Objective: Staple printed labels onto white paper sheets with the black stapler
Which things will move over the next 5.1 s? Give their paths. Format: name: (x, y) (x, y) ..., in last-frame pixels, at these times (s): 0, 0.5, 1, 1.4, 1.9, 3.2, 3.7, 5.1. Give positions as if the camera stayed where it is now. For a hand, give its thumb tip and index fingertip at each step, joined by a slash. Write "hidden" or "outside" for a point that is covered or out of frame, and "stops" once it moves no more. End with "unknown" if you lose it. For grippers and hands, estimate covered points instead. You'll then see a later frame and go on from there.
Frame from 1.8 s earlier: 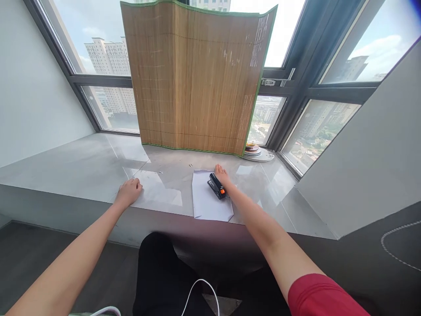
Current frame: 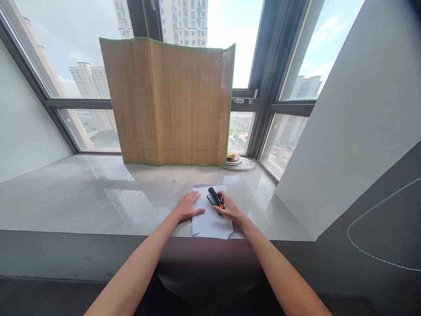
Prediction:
left hand: (204, 209)/(202, 196) (202, 208)/(202, 198) (200, 207)/(200, 200) (200, 207)/(199, 196) (192, 193)/(193, 190) (209, 202)/(205, 203) (202, 201)/(204, 204) (170, 185)/(175, 182)
right hand: (214, 204)/(215, 197) (218, 198)/(215, 195) (225, 193)/(226, 197) (222, 191)/(220, 196) (217, 201)/(215, 197) (212, 203)/(212, 195) (222, 195)/(221, 198) (235, 190)/(234, 184)

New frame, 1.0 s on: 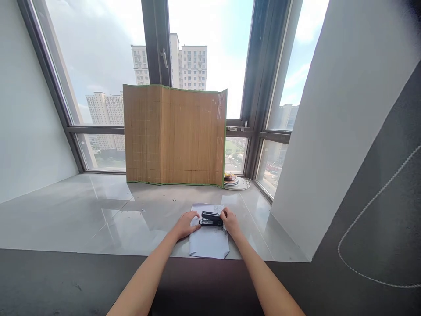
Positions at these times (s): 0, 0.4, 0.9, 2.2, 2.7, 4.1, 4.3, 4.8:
left hand: (199, 226)/(200, 219) (199, 227)/(198, 215) (192, 212)/(193, 209) (207, 221)/(203, 222) (201, 220)/(203, 223) (171, 205)/(176, 201) (172, 207)/(177, 206) (182, 217)/(185, 218)
right hand: (223, 213)/(224, 217) (220, 211)/(219, 215) (215, 221)/(214, 216) (210, 221)/(210, 213) (220, 214)/(219, 217) (233, 210)/(232, 204) (233, 209)/(232, 205) (231, 210)/(229, 208)

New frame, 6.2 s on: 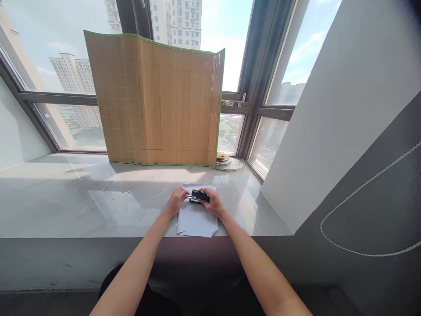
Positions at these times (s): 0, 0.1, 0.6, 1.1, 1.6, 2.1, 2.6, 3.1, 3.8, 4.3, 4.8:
black stapler with orange button: (199, 197) (199, 197) (200, 198) (203, 196) (209, 194) (208, 195) (205, 199) (201, 204) (226, 214) (230, 207) (230, 208)
left hand: (186, 196)/(189, 195) (187, 197)/(190, 197) (188, 197)/(190, 198) (190, 198)/(191, 197) (187, 195)/(191, 196) (187, 196)/(189, 196) (191, 201)/(187, 197) (191, 202)/(188, 200) (194, 206)/(194, 203) (196, 209)/(198, 207) (200, 219)/(207, 214)
right hand: (201, 201)/(198, 192) (201, 201)/(198, 192) (201, 201)/(198, 193) (202, 199)/(202, 190) (207, 195)/(209, 188) (207, 197)/(208, 189) (204, 202)/(204, 194) (200, 207)/(199, 198) (224, 216)/(224, 208) (226, 208)/(226, 201) (227, 206)/(226, 201)

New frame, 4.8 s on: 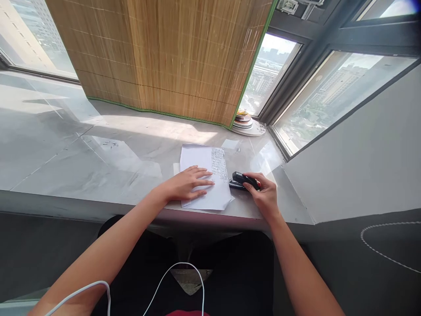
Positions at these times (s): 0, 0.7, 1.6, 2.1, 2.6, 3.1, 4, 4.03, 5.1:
black stapler with orange button: (244, 183) (243, 181) (237, 180) (236, 180) (236, 180) (236, 181) (243, 172) (243, 172) (242, 168)
stack of white paper sheets: (205, 178) (205, 178) (205, 178) (205, 178) (205, 178) (205, 178) (205, 178) (205, 178) (237, 184)
left hand: (205, 192)/(215, 186) (215, 199)/(227, 188) (214, 199)/(227, 187) (217, 199)/(232, 189) unknown
right hand: (243, 182)/(243, 175) (246, 179)/(241, 174) (242, 183)/(232, 171) (240, 182)/(228, 172) (240, 182)/(226, 173) (239, 183)/(226, 175) (246, 176)/(250, 165) (245, 176)/(249, 167) (242, 172)/(245, 169)

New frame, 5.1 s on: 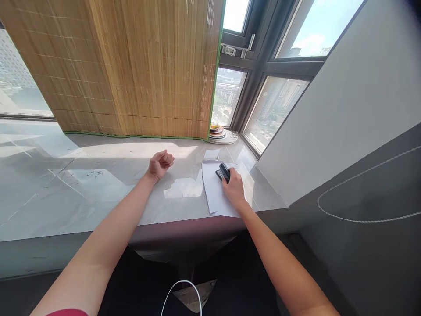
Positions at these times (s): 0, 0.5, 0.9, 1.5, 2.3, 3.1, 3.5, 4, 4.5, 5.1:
black stapler with orange button: (224, 174) (225, 177) (225, 177) (225, 177) (225, 177) (196, 172) (198, 160) (198, 163) stops
stack of white paper sheets: (222, 189) (225, 190) (222, 189) (161, 189) (185, 185) (200, 183) stops
left hand: (168, 151)/(158, 161) (169, 152)/(159, 161) (163, 148)/(154, 160) (108, 144)/(115, 159) (140, 142)/(139, 156) (179, 166)/(181, 164) (181, 168)/(180, 167) (182, 168)/(182, 166) (188, 172)/(186, 163) (187, 173)/(185, 162)
right hand: (223, 177)/(225, 174) (226, 158)/(224, 158) (216, 160)/(214, 161) (161, 157)/(161, 160) (192, 157)/(189, 155) (191, 169)/(195, 167) (200, 163)/(197, 156) (200, 160)/(196, 157) (207, 156)/(205, 158) (206, 155)/(205, 157)

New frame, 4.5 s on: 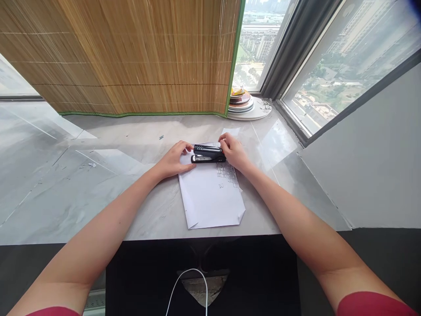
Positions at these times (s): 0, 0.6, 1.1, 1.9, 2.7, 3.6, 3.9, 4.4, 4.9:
black stapler with orange button: (209, 154) (208, 155) (208, 155) (208, 155) (208, 155) (209, 146) (201, 157) (212, 148) (204, 163)
small strip of metal staples: hidden hidden hidden hidden hidden hidden (178, 149) (159, 145) (177, 157)
left hand: (194, 166)/(193, 153) (194, 167)/(191, 151) (194, 167)/(192, 151) (194, 167)/(192, 150) (194, 167)/(191, 149) (173, 131)/(186, 150) (173, 134)/(183, 149) (148, 130)/(166, 129) (160, 134)/(195, 139)
right hand: (222, 142)/(219, 144) (220, 141)/(219, 144) (224, 147)/(219, 152) (220, 152)/(222, 155) (221, 149)/(221, 152) (215, 150)/(208, 146) (209, 159)/(200, 162) (212, 151)/(214, 146) (190, 167)/(182, 161)

